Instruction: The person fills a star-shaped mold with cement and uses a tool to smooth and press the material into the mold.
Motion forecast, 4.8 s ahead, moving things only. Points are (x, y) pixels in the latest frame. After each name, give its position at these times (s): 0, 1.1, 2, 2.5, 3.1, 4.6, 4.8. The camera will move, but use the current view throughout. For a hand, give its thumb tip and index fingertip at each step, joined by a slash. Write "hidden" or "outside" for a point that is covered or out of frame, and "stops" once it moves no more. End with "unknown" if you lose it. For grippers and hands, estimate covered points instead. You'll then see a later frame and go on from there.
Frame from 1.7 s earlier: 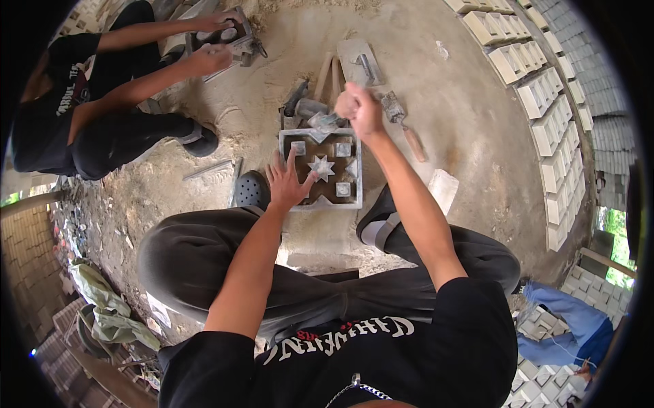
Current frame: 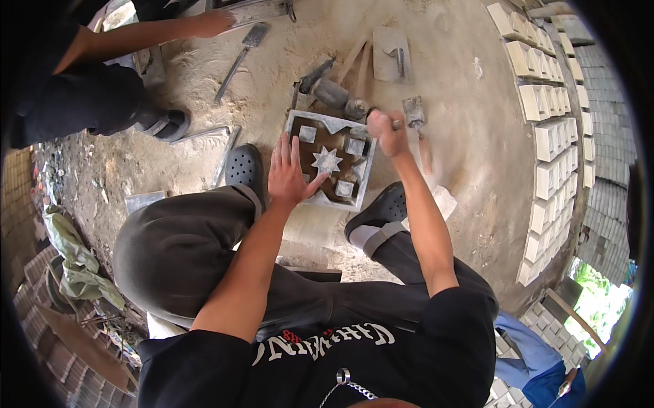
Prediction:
small metal tamping tool: (376, 126) (356, 130) (352, 135) (351, 134) (359, 139) (362, 175) (362, 177)
right hand: (382, 117)/(385, 136) (356, 123)/(364, 137) (357, 122)/(366, 138) (356, 119)/(359, 139) (369, 114)/(373, 137) (368, 159)/(365, 178) (364, 159)/(363, 179)

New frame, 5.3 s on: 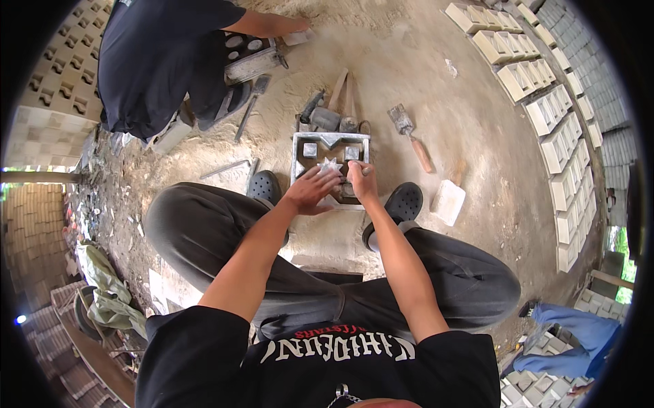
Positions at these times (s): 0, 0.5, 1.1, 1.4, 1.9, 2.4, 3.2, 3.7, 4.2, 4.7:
left hand: (332, 210)/(336, 177) (329, 208)/(324, 164) unknown
right hand: (351, 164)/(352, 177) (350, 156)/(354, 173) (352, 163)/(356, 183) (356, 156)/(359, 178) (380, 149)/(382, 171) (351, 170)/(352, 186) (352, 164)/(353, 181) (358, 164)/(358, 181) (356, 158)/(358, 176) (360, 155)/(361, 174)

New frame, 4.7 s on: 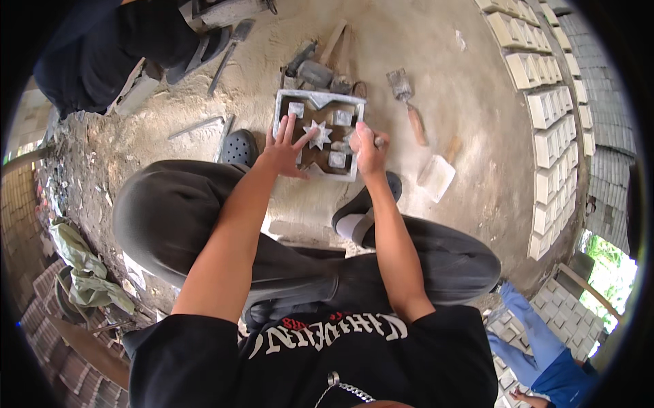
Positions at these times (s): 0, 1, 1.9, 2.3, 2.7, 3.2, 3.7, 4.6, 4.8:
small metal tamping tool: (358, 145) (362, 146) (360, 141) (352, 139) (347, 139) (363, 140) (351, 130) (353, 120) (356, 120)
right hand: (358, 123)/(356, 145) (375, 125)/(373, 148) (363, 120)/(357, 141) (356, 119)/(351, 138) (350, 125)/(347, 143) (361, 119)/(353, 138) (360, 112)/(351, 127) (352, 111)/(358, 128) (353, 115)/(360, 131)

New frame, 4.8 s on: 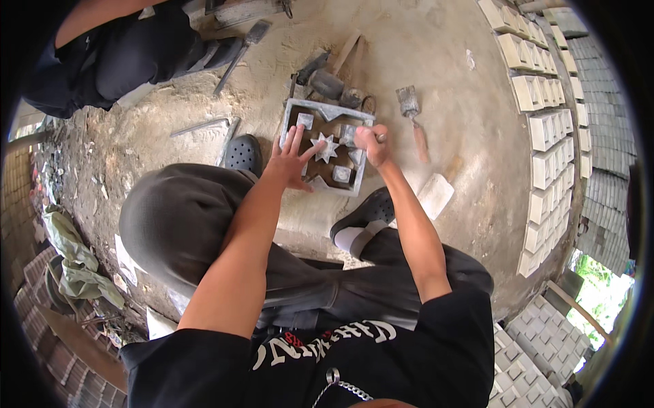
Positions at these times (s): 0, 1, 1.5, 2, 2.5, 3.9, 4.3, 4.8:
small metal tamping tool: (363, 138) (364, 124) (352, 126) (354, 125) (343, 123) (325, 128) (392, 121) (386, 134)
right hand: (361, 132)/(366, 149) (382, 100)/(376, 123) (356, 104)/(350, 125) (358, 102)/(350, 123) (345, 103)/(344, 124) (331, 105)/(328, 122) (420, 103)/(413, 124) (395, 114)/(386, 134)

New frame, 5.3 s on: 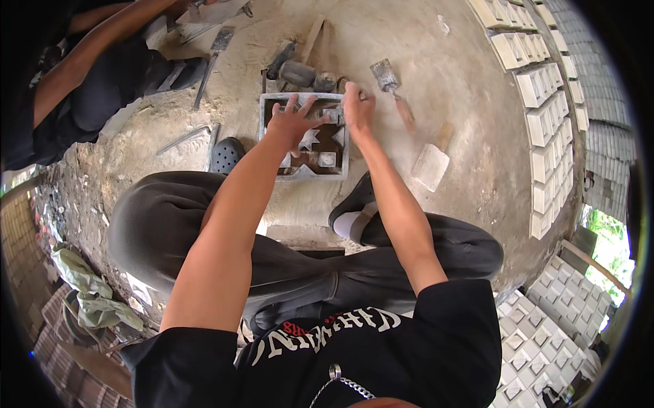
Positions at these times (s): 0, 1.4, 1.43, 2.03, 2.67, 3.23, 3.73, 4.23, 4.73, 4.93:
small metal tamping tool: (347, 105) (340, 132) (339, 133) (342, 123) (343, 126) (342, 127) (342, 127) (339, 133) (349, 130) (340, 131)
right hand: (352, 86)/(349, 104) (334, 120)/(338, 133) (333, 120)/(337, 133) (341, 108)/(342, 124) (339, 108)/(339, 126) (336, 109)/(335, 127) (344, 107)/(343, 126) (337, 117)/(339, 134) (358, 105)/(350, 125) (356, 103)/(348, 127)

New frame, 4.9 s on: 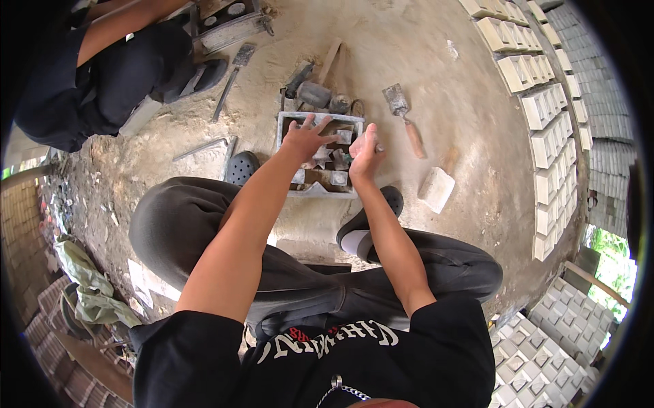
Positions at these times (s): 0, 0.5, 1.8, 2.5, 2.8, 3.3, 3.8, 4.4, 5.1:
small metal tamping tool: (357, 152) (355, 151) (354, 139) (356, 170) (360, 169) (359, 165) (354, 167) (353, 169) (348, 169)
left hand: (310, 166)/(340, 138) (311, 166)/(340, 135) (309, 167)/(334, 131) (335, 184)/(291, 145) (335, 183)/(292, 144) (336, 185)/(294, 145) (337, 182)/(298, 142) unknown
right hand: (372, 127)/(364, 149) (357, 130)/(355, 147) (362, 116)/(363, 137) (356, 159)/(356, 172) (360, 155)/(360, 171) (358, 151)/(360, 167) (352, 154)/(355, 168) (354, 160)/(357, 172) (349, 158)/(353, 173)

